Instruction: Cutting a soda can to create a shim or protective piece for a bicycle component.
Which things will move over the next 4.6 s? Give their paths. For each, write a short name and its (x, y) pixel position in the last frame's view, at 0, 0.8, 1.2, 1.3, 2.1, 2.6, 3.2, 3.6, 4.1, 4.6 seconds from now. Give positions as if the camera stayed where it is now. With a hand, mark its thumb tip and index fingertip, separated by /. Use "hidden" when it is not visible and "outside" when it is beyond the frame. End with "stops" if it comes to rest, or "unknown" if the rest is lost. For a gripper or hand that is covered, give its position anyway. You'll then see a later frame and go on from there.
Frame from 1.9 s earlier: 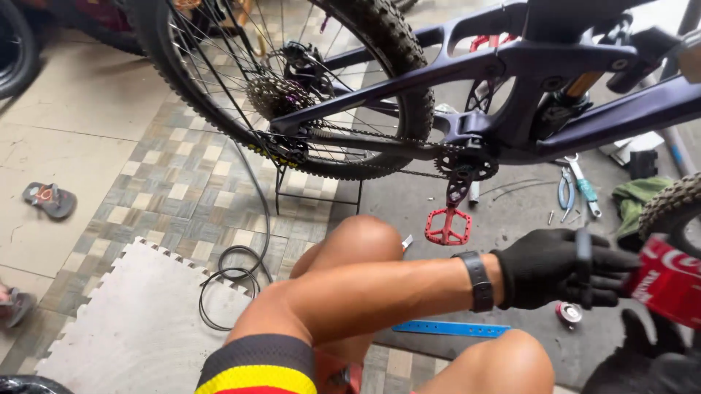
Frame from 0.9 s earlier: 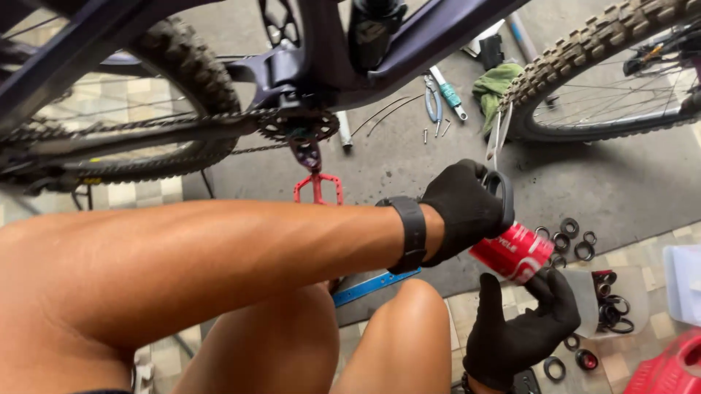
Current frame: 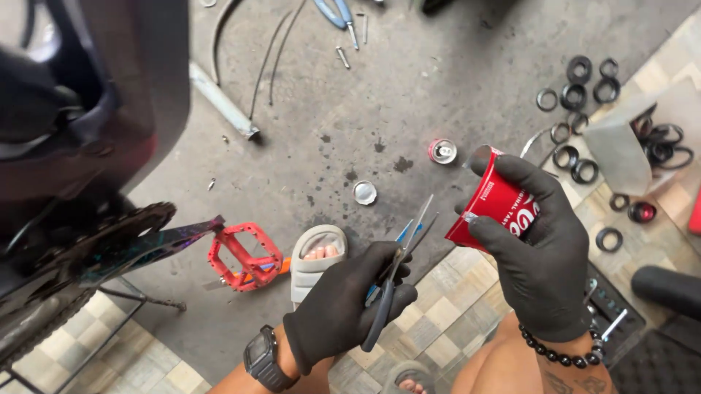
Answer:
red soda can sheet: (495, 206) (475, 211) (469, 206) (470, 206) (472, 205) (469, 202) (474, 203) (481, 200) stops
left hand: (412, 300)/(402, 256) (403, 283)/(405, 243) (395, 286)/(399, 244) (394, 286)/(398, 242) (391, 287)/(402, 241) (394, 288)/(399, 242) (392, 290)/(399, 241) (391, 287)/(401, 236) stops
right hand: (474, 225)/(499, 166) (453, 229)/(481, 169) (442, 222)/(475, 167) (442, 221)/(477, 169) (444, 217)/(476, 166) (442, 224)/(472, 164) (439, 221)/(479, 170) (450, 221)/(488, 174) stops

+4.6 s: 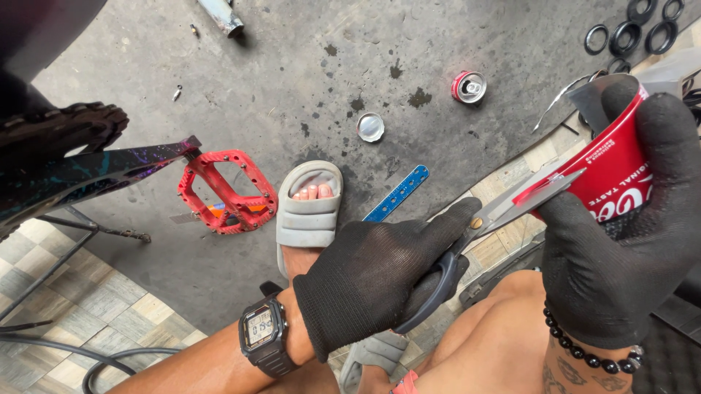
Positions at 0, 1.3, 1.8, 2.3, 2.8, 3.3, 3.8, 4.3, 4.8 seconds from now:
scissors with dark grey handles: (468, 232) (471, 235) (473, 236) (471, 239) (482, 238) (479, 237) (480, 237) (485, 237) (486, 237)
red soda can sheet: (609, 166) (621, 166) (628, 165) (627, 175) (642, 182) stops
left hand: (449, 264)/(464, 205) (450, 269)/(469, 217) (451, 270)/(475, 217) (460, 274)/(478, 220) (444, 270)/(482, 204) (441, 268)/(477, 202) (444, 269)/(477, 208) (444, 272)/(480, 205) (446, 273)/(483, 205)
right hand: (534, 196)/(633, 131) (546, 187)/(639, 141) (554, 191)/(648, 141) (586, 199)/(672, 134) (587, 211)/(680, 151) (588, 212)/(681, 154) (587, 211)/(680, 151) (585, 213)/(674, 155) (585, 214)/(674, 160)

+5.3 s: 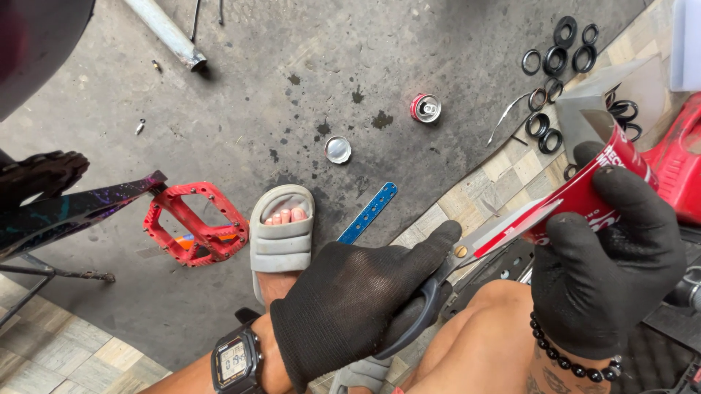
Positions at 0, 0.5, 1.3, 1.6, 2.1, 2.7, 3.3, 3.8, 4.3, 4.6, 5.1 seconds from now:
red soda can sheet: (592, 188) (593, 187) (590, 186) (589, 182) (590, 181) (596, 181) (592, 178) (585, 174) (577, 174) stops
thin curled red aluminium strip: hidden hidden hidden hidden hidden hidden hidden (480, 241) (490, 250) (493, 251) (505, 253)
right hand: (556, 218)/(605, 179) (558, 217)/(608, 181) (544, 217)/(594, 184) (534, 219)/(582, 184) (538, 219)/(590, 190) (566, 214)/(601, 188) (556, 213)/(593, 191) (543, 213)/(578, 198) (531, 218)/(562, 202) (533, 216)/(561, 201) (527, 218)/(559, 206)

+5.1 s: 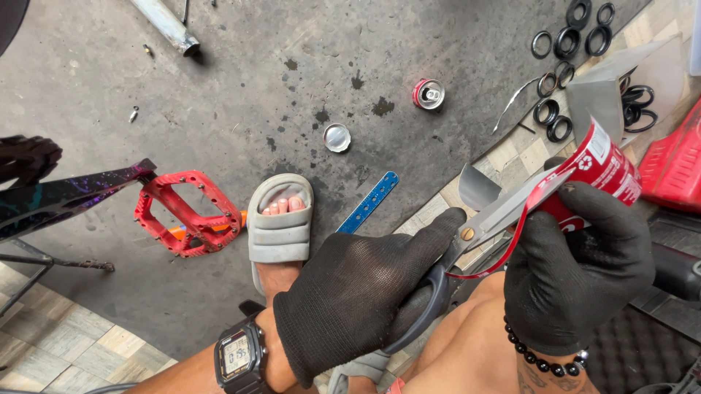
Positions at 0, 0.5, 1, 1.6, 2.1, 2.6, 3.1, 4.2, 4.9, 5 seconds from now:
scissors with dark grey handles: (459, 242) (459, 243) (458, 247) (456, 245) (458, 245) (459, 244) (461, 245) (456, 254) stops
red soda can sheet: (586, 173) (583, 182) (587, 181) (583, 179) (580, 184) (578, 184) (574, 195) (562, 208) (564, 208) (558, 207)
thin curled red aluminium strip: (510, 250) (512, 253) (513, 260) (514, 263) (516, 271) (517, 276) (490, 247) (485, 255) stops
left hand: (424, 284)/(451, 218) (423, 286)/(452, 221) (415, 290)/(450, 222) (422, 281)/(450, 218) (423, 285)/(450, 218) (425, 285)/(450, 215) (423, 285)/(452, 219) (418, 285)/(451, 223) (411, 293)/(450, 226) (416, 289)/(451, 227)
right hand: (535, 214)/(569, 203) (542, 219)/(588, 201) (571, 208)/(600, 194) (563, 207)/(593, 199) (551, 214)/(584, 206) (539, 210)/(575, 208) (552, 211)/(603, 197) (573, 215)/(611, 171) (571, 210)/(614, 169) (558, 210)/(607, 171)

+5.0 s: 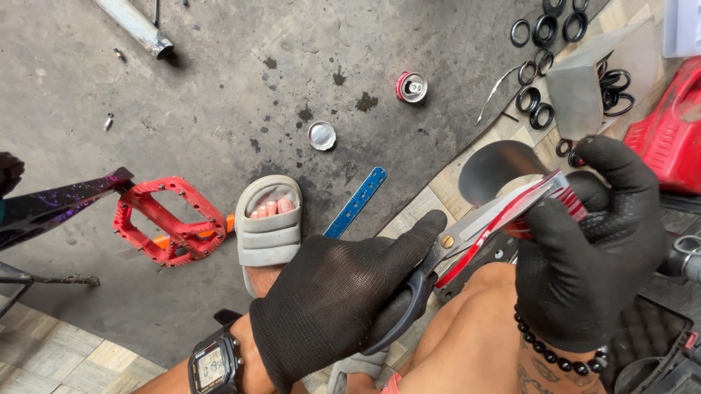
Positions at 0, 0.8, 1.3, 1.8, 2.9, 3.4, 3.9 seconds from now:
scissors with dark grey handles: (439, 250) (438, 246) (440, 247) (440, 246) (438, 236) (306, 113) (258, 112)
red soda can sheet: (537, 195) (530, 196) (530, 194) (526, 193) (533, 197) (482, 175) (448, 182)
thin curled red aluminium strip: (473, 250) (472, 249) (472, 250) (472, 251) (414, 238) (302, 60) (299, 53)
left hand: (400, 287)/(431, 222) (407, 282)/(432, 218) (408, 281)/(433, 218) (408, 282)/(432, 215) (402, 287)/(420, 244) (318, 131)/(297, 115) (247, 126)/(244, 104)
right hand: (536, 198)/(583, 156) (525, 197)/(579, 160) (522, 197)/(579, 160) (515, 193)/(573, 162) (519, 198)/(581, 155) (523, 162)/(522, 133) (484, 160)/(470, 142)

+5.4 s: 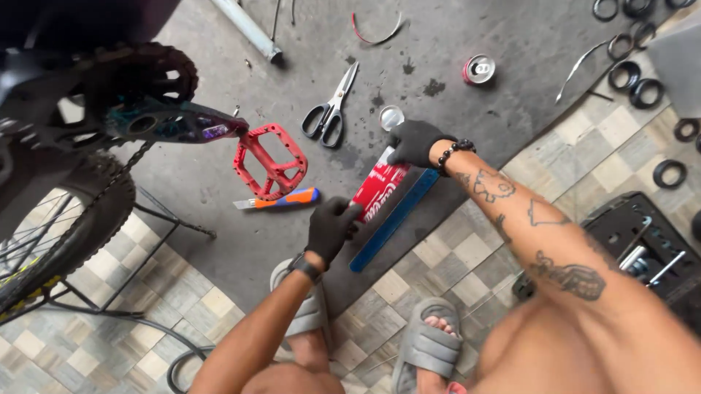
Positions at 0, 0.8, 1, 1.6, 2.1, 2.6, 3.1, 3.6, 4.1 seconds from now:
red soda can sheet: (379, 188) (389, 161) (390, 165) (394, 167) (391, 161) (393, 161) (392, 161) (395, 167) (404, 181)
blue metal ruler with holes: (394, 220) (403, 205) (403, 214) (406, 207) (395, 218) stops
left hand: (361, 210)/(360, 215) (363, 186)/(378, 162) (363, 186)/(379, 167) (370, 191)/(364, 172) (352, 189)/(363, 166) (353, 188)/(364, 167) (352, 188)/(361, 165) (341, 199)/(350, 177) (306, 227)/(311, 210)
right hand: (393, 166)/(393, 152) (410, 169)/(442, 158) (413, 180)/(434, 175) (392, 173)/(398, 166) (378, 186)/(383, 176) (379, 190)/(383, 177) stops

